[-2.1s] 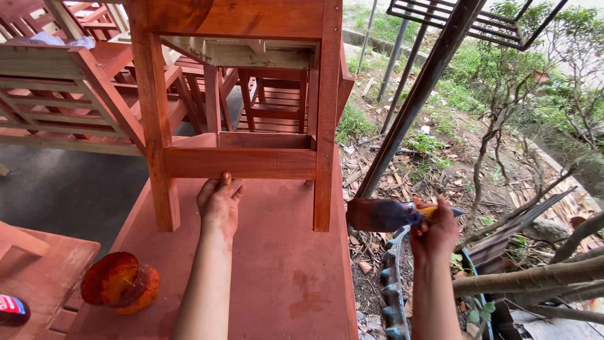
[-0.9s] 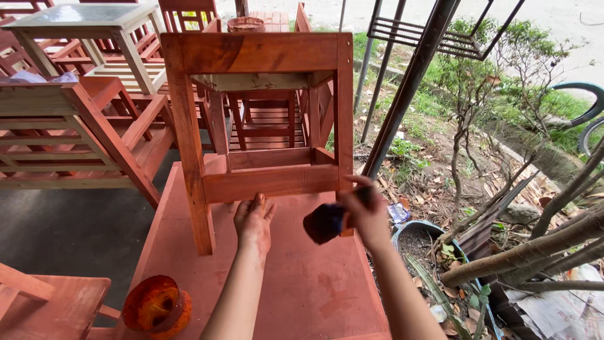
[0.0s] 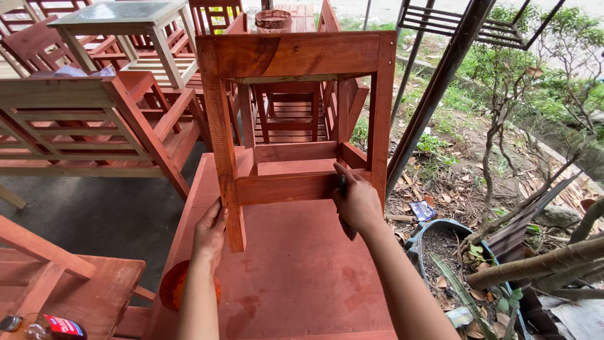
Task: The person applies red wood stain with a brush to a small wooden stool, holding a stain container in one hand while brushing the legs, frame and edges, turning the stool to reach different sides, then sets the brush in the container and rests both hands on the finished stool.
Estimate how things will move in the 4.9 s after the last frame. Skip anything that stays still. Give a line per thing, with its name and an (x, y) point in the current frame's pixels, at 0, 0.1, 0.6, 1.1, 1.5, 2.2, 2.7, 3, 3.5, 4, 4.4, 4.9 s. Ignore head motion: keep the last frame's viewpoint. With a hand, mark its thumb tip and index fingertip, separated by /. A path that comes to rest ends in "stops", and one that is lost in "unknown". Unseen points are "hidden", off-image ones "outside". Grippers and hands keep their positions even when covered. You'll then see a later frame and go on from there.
small slatted wooden stool: (294, 123) (294, 120) (297, 116) (296, 114) (298, 115) (298, 125) (298, 179) (305, 180) (305, 193) stops
paintbrush: (346, 212) (344, 210) (280, 221) (281, 221) (291, 211) (353, 248) (363, 277) (326, 310) (376, 308) (289, 310) (270, 306) (268, 303)
plastic stain container: (181, 286) (181, 286) (181, 286) (181, 286) (181, 286) (181, 286) (181, 286) (181, 286) (181, 286) (181, 286) (191, 302) (188, 300)
left hand: (224, 208)/(225, 195) (226, 204)/(224, 189) (226, 205)/(220, 187) (228, 201)/(221, 184) (229, 199)/(222, 182) (224, 195)/(231, 200) (220, 229)/(210, 217) (225, 238)/(212, 223) (181, 301)/(146, 279) (201, 318)/(171, 279) (220, 321)/(188, 276) (223, 307)/(198, 270)
right hand: (338, 191)/(340, 167) (351, 189)/(355, 183) (308, 217)/(306, 223) (306, 218)/(306, 224) (319, 213)/(317, 218) (392, 243)/(390, 250) (402, 279)/(399, 282) (330, 328)/(343, 321) (370, 319)/(377, 323) (292, 325)/(293, 331) (277, 313)/(282, 318) (272, 311)/(277, 316)

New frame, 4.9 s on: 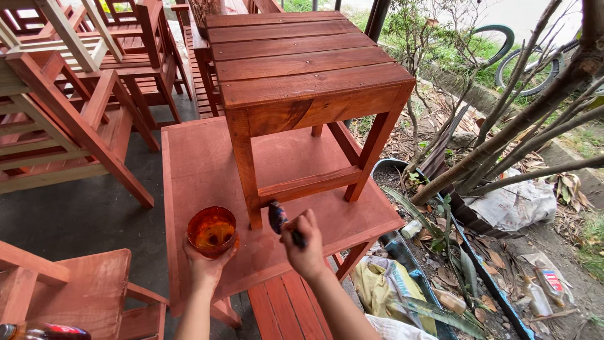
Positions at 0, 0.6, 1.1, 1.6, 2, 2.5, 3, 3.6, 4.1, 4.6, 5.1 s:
paintbrush: (282, 222) (291, 219) (369, 193) (240, 237) (356, 198) (376, 193) (303, 214) (379, 197) (293, 233) (256, 219) (269, 238)
plastic stain container: (212, 233) (202, 234) (199, 232) (186, 235) (179, 233) (192, 228) (189, 230) (200, 226) (176, 229) (149, 237) (157, 232)
left hand: (237, 246)/(200, 223) (224, 245)/(187, 230) (221, 246)/(187, 230) (210, 248)/(170, 232) (204, 245)/(161, 234) (215, 240)/(177, 226) (215, 239)/(176, 219) (221, 236)/(183, 218) (205, 238)/(166, 224) (191, 242)/(149, 226) (197, 241)/(157, 223)
right hand: (287, 228)/(293, 229) (291, 229)/(294, 232) (372, 199)/(376, 201) (245, 252)/(248, 251) (363, 205)/(366, 205) (389, 218)/(394, 209) (305, 235)/(311, 228) (382, 215)/(388, 214) (298, 247)/(302, 252) (266, 226)/(268, 233) (281, 245)/(278, 253)

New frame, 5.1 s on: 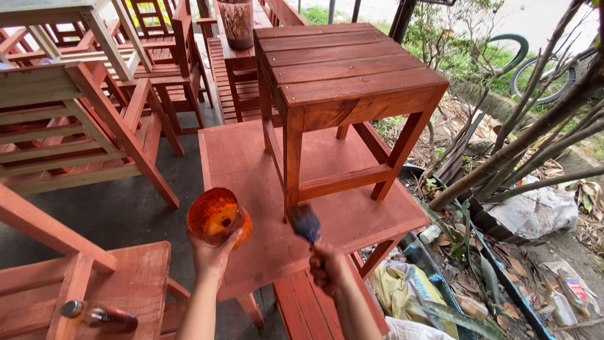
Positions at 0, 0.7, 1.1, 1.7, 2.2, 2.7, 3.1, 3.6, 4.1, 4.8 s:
small slatted wooden stool: (342, 109) (342, 109) (342, 109) (342, 109) (342, 109) (342, 109) (342, 109) (340, 109) (333, 110) (330, 103)
paintbrush: (308, 230) (302, 181) (320, 118) (304, 239) (243, 229) (235, 228) (239, 222) stops
plastic stain container: (217, 217) (221, 212) (218, 212) (232, 220) (236, 225) (233, 221) stops
left hand: (239, 232)/(202, 215) (247, 217)/(209, 197) (246, 213)/(206, 193) (255, 232)/(218, 213) (258, 243)/(230, 218) (255, 241)/(229, 219) (198, 203)/(184, 197) (254, 77)/(281, 90) (261, 63)/(282, 64) (320, 111)/(315, 118)
right hand: (316, 239)/(314, 246) (307, 189)/(308, 196) (329, 148)/(326, 155) (314, 251)/(315, 253) (263, 232)/(262, 232) (245, 229)/(240, 216) (249, 160)/(252, 156) (244, 145)/(254, 109) (278, 148)/(286, 116) (369, 146)/(375, 109)

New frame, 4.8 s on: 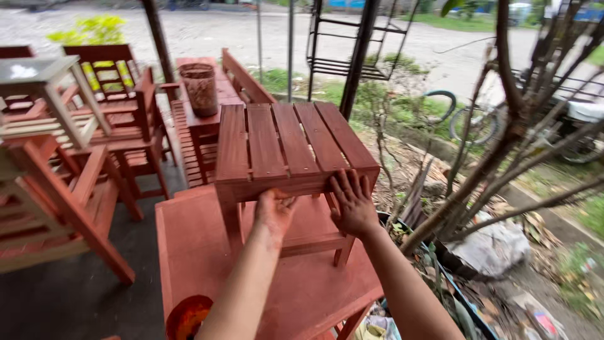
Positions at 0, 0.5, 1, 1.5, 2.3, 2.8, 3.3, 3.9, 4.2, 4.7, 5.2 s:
paintbrush: (200, 318) (200, 318) (200, 318) (199, 313) (187, 310) outside outside outside outside outside (315, 251)
plastic stain container: (190, 319) (190, 319) (190, 319) (190, 319) (192, 303) (154, 312) (153, 298) (146, 325) (134, 339) (173, 314) (212, 275)
left hand: (283, 184)/(278, 191) (292, 186)/(291, 187) (283, 197)/(279, 201) (159, 306)/(150, 283) (215, 306)/(183, 278) (190, 290)/(149, 277) (187, 284)/(141, 264) (190, 288)/(145, 275) (181, 298)/(131, 290) (208, 297)/(154, 271) (236, 276)/(207, 250)
right hand: (333, 210)/(335, 177) (325, 201)/(336, 161) (302, 234)/(299, 220) (208, 307)/(211, 283) (213, 294)/(221, 285) (185, 309)/(199, 290) (173, 298)/(186, 281) (204, 274)/(214, 276) (180, 304)/(193, 301) (202, 312)/(204, 305) (312, 232)/(314, 227)

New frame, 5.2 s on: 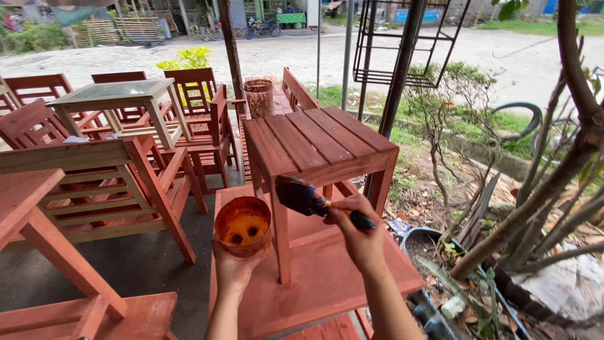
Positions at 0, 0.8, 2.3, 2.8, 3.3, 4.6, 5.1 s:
paintbrush: (316, 202) (364, 193) (356, 196) (318, 214) (388, 178) (385, 188) (310, 199)
plastic stain container: (243, 227) (239, 237) (229, 236) (223, 237) (227, 231) (230, 235) (221, 236)
left hand: (267, 246)/(247, 222) (269, 254)/(238, 231) (259, 254)/(228, 229) (253, 253)/(215, 230) (258, 249)/(220, 226) (259, 252)/(222, 230) (252, 253)/(208, 237)
right hand: (332, 210)/(334, 206) (361, 207)/(363, 206) (367, 209)/(369, 208) (317, 229)/(320, 232) (401, 189)/(401, 187) (382, 201)/(383, 200) (322, 212)/(325, 211)

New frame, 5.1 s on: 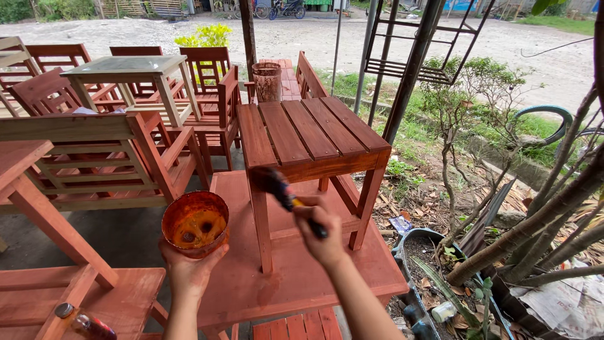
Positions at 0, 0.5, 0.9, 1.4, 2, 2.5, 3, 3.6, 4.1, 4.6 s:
paintbrush: (285, 196) (265, 202) (401, 182) (361, 195) (244, 245) (227, 258) (248, 233) (416, 199) (381, 239) (396, 206)
plastic stain container: (195, 225) (199, 221) (217, 217) (232, 223) (216, 234) (207, 232) (229, 219) (282, 225) (273, 243) (269, 247)
left hand: (225, 244)/(182, 224) (227, 244)/(186, 221) (242, 238)/(205, 215) (246, 242)/(205, 215) (231, 237)/(184, 222) (217, 237)/(179, 223) (246, 230)/(201, 205) (306, 246)/(285, 219) (300, 261)/(281, 234) (299, 262)/(280, 242)
right hand: (297, 210)/(299, 210) (279, 218)/(283, 216) (409, 193)/(410, 192) (377, 201)/(379, 202) (244, 253)/(264, 254) (218, 254)/(228, 255) (269, 226)/(281, 235) (443, 225)/(445, 218) (401, 262)/(403, 258) (415, 233)/(417, 231)

